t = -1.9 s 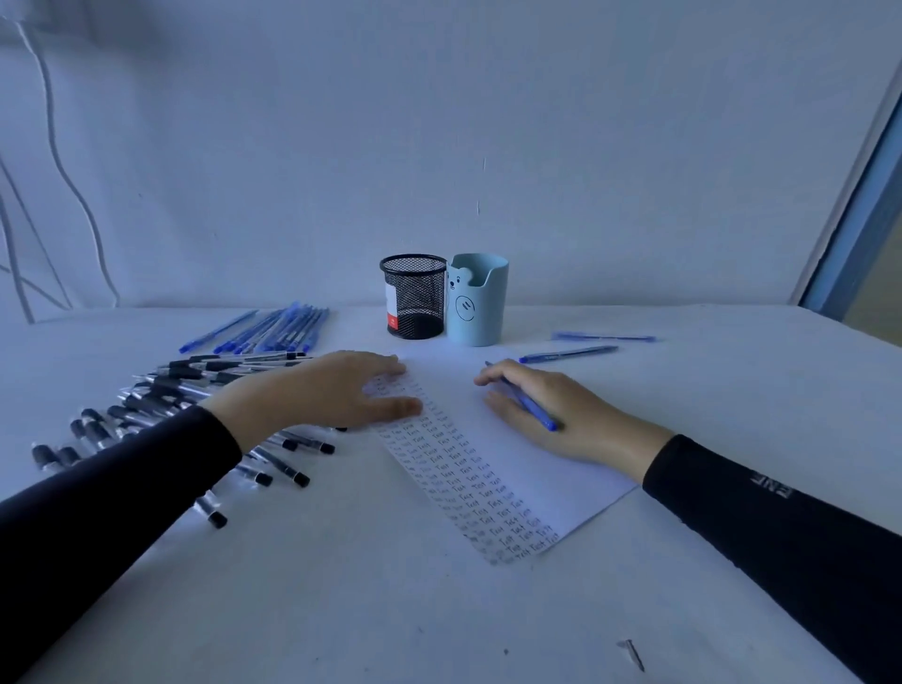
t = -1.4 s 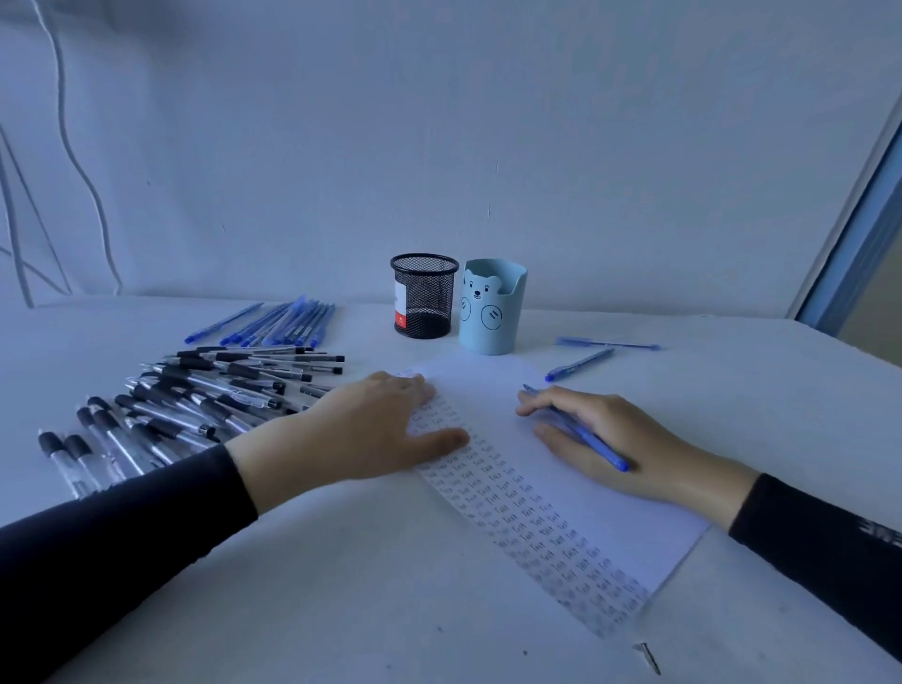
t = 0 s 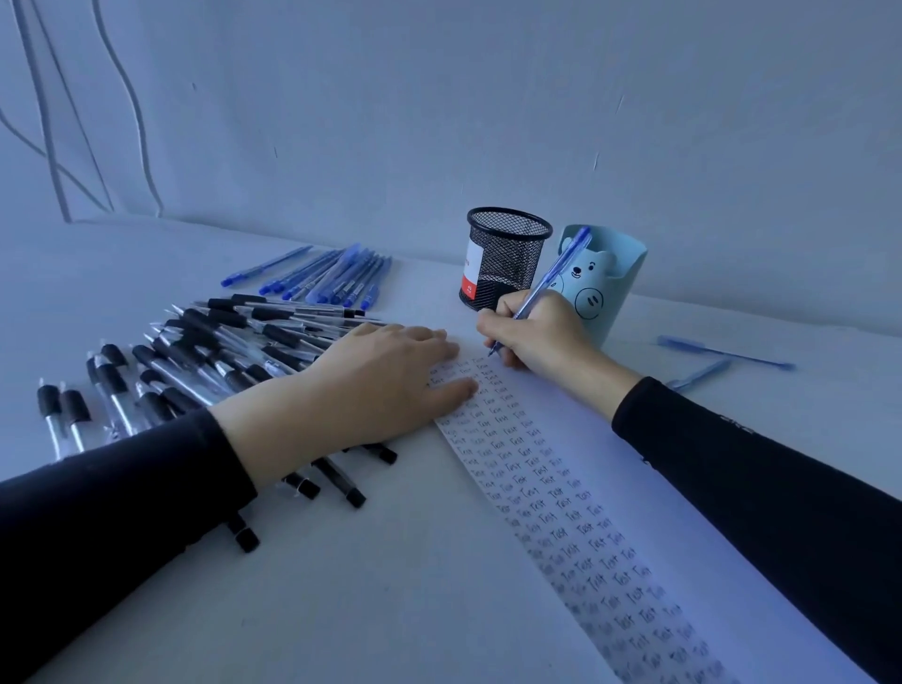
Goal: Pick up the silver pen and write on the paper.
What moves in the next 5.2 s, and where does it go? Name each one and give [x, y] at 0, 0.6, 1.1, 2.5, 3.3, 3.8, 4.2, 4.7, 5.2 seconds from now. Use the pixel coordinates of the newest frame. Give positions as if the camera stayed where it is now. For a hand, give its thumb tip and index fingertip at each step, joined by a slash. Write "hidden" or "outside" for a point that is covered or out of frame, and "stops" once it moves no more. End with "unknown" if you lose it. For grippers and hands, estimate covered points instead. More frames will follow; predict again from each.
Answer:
blue ballpoint pen: [541, 289] [537, 288] [539, 288] [554, 281] [592, 365] [558, 408] [581, 403] [472, 231] [286, 256]
blue ballpoint pen: [699, 377] [699, 377] [699, 377] [699, 377] [699, 377] [699, 377] [684, 386] [678, 354] [615, 403]
left hand: [480, 378]/[468, 336] [481, 377]/[470, 336] [481, 378]/[472, 336] [480, 379]/[469, 337] [480, 384]/[466, 339] [488, 390]/[467, 342] [537, 407]/[533, 384] [419, 251]/[425, 239] [283, 278]/[267, 291]
right hand: [483, 319]/[513, 341] [479, 316]/[509, 341] [484, 319]/[514, 346] [493, 284]/[498, 338] [585, 371]/[557, 361] [560, 408]/[534, 380] [708, 366]/[657, 362] [651, 356]/[641, 352] [549, 420]/[589, 377]

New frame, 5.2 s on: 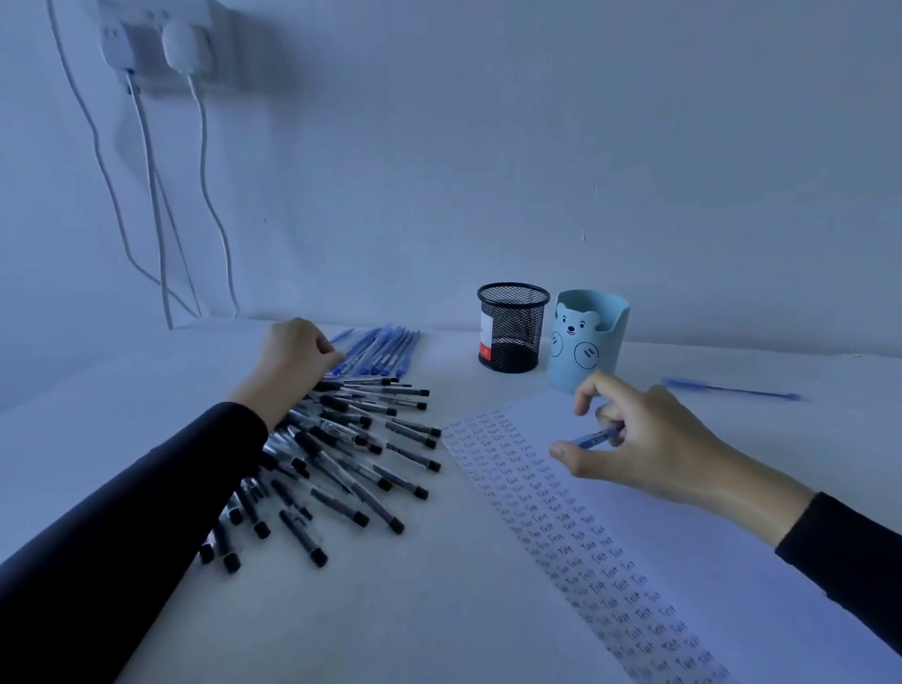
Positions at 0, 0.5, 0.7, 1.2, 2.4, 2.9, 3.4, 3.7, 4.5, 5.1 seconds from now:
blue ballpoint pen: [600, 436] [598, 354] [568, 371] [547, 354] [549, 353] [553, 352] [553, 351] [549, 330] [560, 438] [580, 435]
left hand: [334, 357]/[322, 369] [483, 428]/[488, 412] [488, 439]/[491, 415] [491, 438]/[493, 415] [491, 440]/[494, 414] [492, 440]/[495, 416] [491, 440]/[493, 415] [491, 440]/[494, 416] [493, 443]/[495, 416] [552, 450]/[556, 424]
right hand: [551, 455]/[585, 417] [562, 338]/[537, 360] [513, 379]/[512, 398] [504, 383]/[526, 396] [507, 385]/[525, 400] [509, 381]/[525, 397] [509, 378]/[528, 397] [515, 320]/[525, 349] [561, 436]/[534, 413] [715, 389]/[699, 380]

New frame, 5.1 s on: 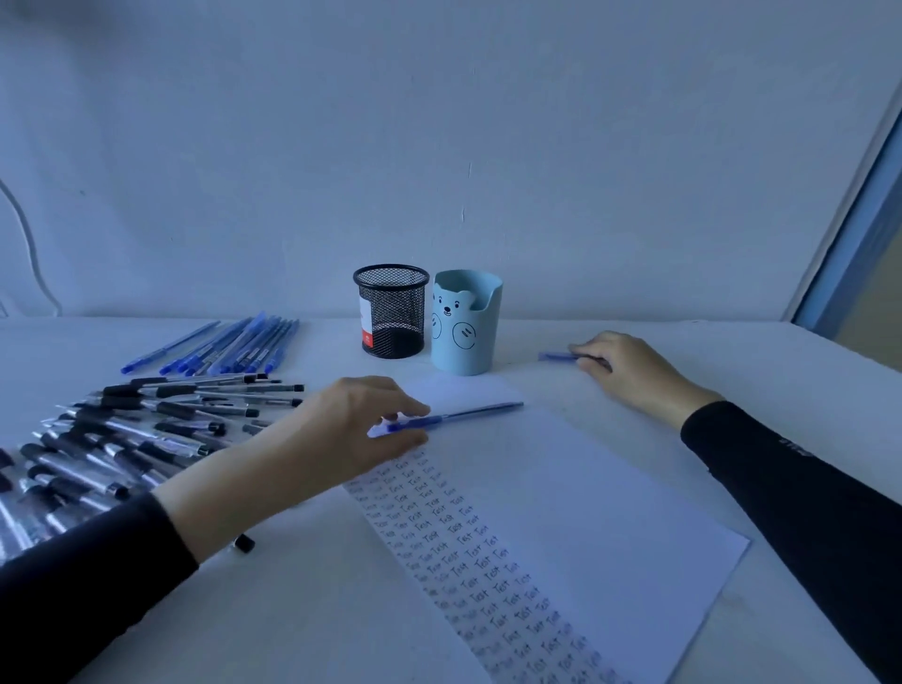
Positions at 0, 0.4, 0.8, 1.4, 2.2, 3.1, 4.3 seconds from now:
blue ballpoint pen: [454, 416] [368, 287] [200, 327] hidden hidden hidden hidden
slim silver-blue pen: [592, 358] [548, 382] [476, 396] [438, 438] [457, 345] [429, 344] [432, 344]
translucent blue pen cap: [557, 357] [509, 379] [434, 397] [388, 449] [390, 460] stops
left hand: [427, 434]/[433, 408] [326, 325]/[332, 309] [186, 345]/[178, 363] [361, 415]/[369, 395] [363, 430]/[370, 401] [358, 423]/[373, 388] [358, 424]/[372, 388]
right hand: [583, 359]/[571, 352] [528, 386]/[529, 384] [459, 404]/[454, 400] [398, 463]/[378, 437] [415, 347]/[398, 362] [388, 364]/[408, 385] [391, 367]/[414, 387]

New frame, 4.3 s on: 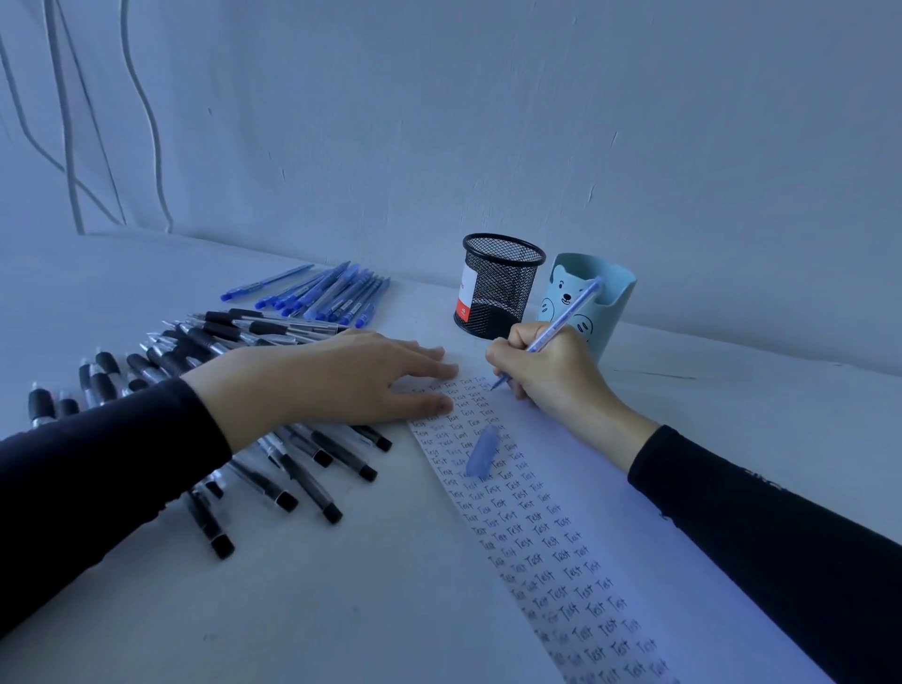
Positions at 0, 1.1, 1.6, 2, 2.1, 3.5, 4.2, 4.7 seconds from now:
slim silver-blue pen: [548, 333] [573, 330] [605, 397] [563, 419] [564, 421] [650, 399] [570, 470] [484, 333]
translucent blue pen cap: [483, 453] [483, 453] [483, 453] [483, 453] [483, 453] [687, 326] [502, 439] hidden
left hand: [455, 405]/[468, 366] [455, 403]/[467, 365] [454, 405]/[467, 366] [455, 406]/[467, 366] [455, 407]/[466, 367] [459, 410]/[466, 371] [500, 412]/[533, 395] [479, 329]/[492, 335]
right hand: [492, 348]/[513, 376] [490, 314]/[508, 342] [576, 353]/[561, 326] [541, 413]/[509, 414] [540, 413]/[506, 417] [676, 275]/[635, 339] [616, 365]/[598, 381] [602, 387]/[592, 402]

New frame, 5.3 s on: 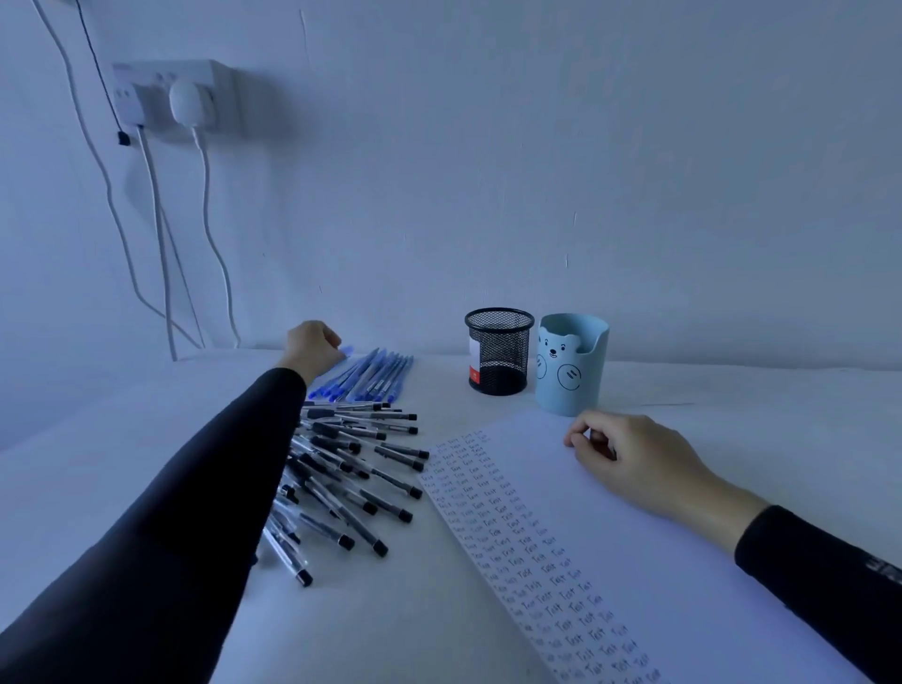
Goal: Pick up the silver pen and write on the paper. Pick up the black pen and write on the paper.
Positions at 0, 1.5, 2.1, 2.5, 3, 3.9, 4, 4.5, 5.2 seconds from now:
black-grip clear pen: hidden hidden hidden [471, 450] [565, 367] [564, 388] [556, 395] [525, 385] [522, 386]
left hand: [340, 355]/[333, 348] [386, 398]/[388, 399] [509, 454]/[521, 433] [430, 405]/[446, 395] [435, 418]/[448, 413] [456, 459]/[460, 417] stops
right hand: [577, 439]/[574, 450] [582, 445]/[574, 453] [587, 444]/[575, 453] [500, 463]/[498, 438] [569, 329]/[559, 329] [556, 347]/[506, 379] [543, 365]/[503, 397] [482, 401]/[508, 417] [482, 409]/[503, 421]

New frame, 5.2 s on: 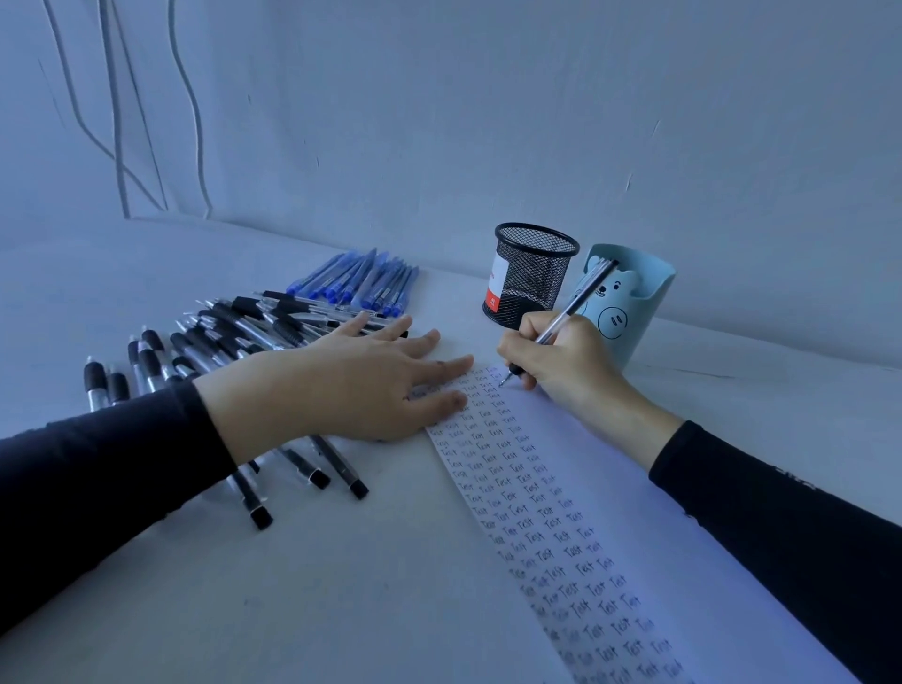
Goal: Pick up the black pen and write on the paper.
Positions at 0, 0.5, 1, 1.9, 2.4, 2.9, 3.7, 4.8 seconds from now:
black-grip clear pen: [558, 323] [563, 322] [565, 320] [585, 309] [618, 319] [802, 264] [707, 376] [699, 369]
left hand: [466, 398]/[480, 352] [466, 399]/[479, 353] [464, 398]/[478, 354] [464, 399]/[477, 354] [465, 400]/[477, 355] [468, 403]/[480, 359] [471, 407]/[482, 360] [379, 302]/[381, 305]
right hand: [502, 342]/[526, 361] [505, 341]/[527, 362] [508, 341]/[534, 364] [523, 308]/[535, 357] [605, 283]/[571, 271] [786, 248]/[771, 241] [697, 389]/[704, 410] [587, 416]/[563, 400]

